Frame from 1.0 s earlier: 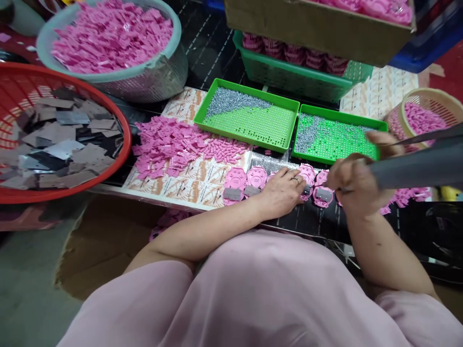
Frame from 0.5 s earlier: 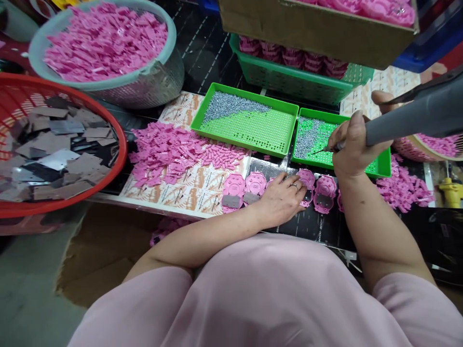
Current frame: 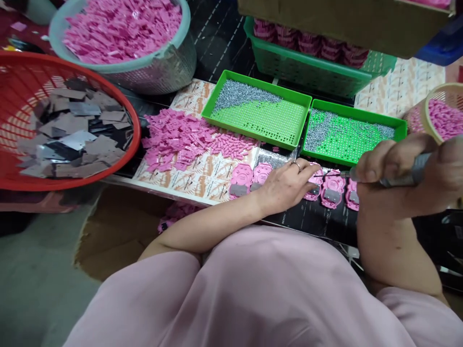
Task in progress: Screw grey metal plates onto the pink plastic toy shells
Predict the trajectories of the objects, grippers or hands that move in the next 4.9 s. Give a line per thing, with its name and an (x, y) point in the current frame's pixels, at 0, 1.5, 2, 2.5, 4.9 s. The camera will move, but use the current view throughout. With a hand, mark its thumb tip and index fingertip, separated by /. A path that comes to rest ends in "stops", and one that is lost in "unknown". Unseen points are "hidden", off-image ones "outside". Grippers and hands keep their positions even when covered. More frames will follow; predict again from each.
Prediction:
grey electric screwdriver: (414, 172) (405, 171) (388, 160) (429, 185) (446, 142)
left hand: (314, 184)/(317, 169) (313, 206)/(310, 204) (315, 207)/(310, 207) (315, 198)/(307, 195) (307, 193)/(315, 185)
right hand: (462, 133)/(404, 177) (349, 159)/(370, 142) (330, 158)/(345, 142) (394, 163)/(374, 187) outside/(418, 142)

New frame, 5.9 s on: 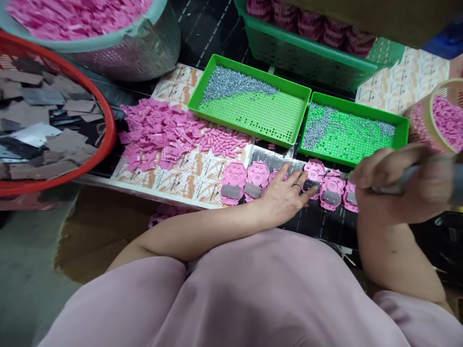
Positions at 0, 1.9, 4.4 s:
grey electric screwdriver: (430, 181) (408, 193) (399, 189)
pink toy shell with grey plate: (277, 180) (281, 188) (296, 177)
left hand: (308, 201)/(317, 186) (282, 206)/(286, 194) (295, 188)/(293, 185)
right hand: (449, 153)/(401, 181) (436, 173)/(390, 192) (371, 170)/(359, 174)

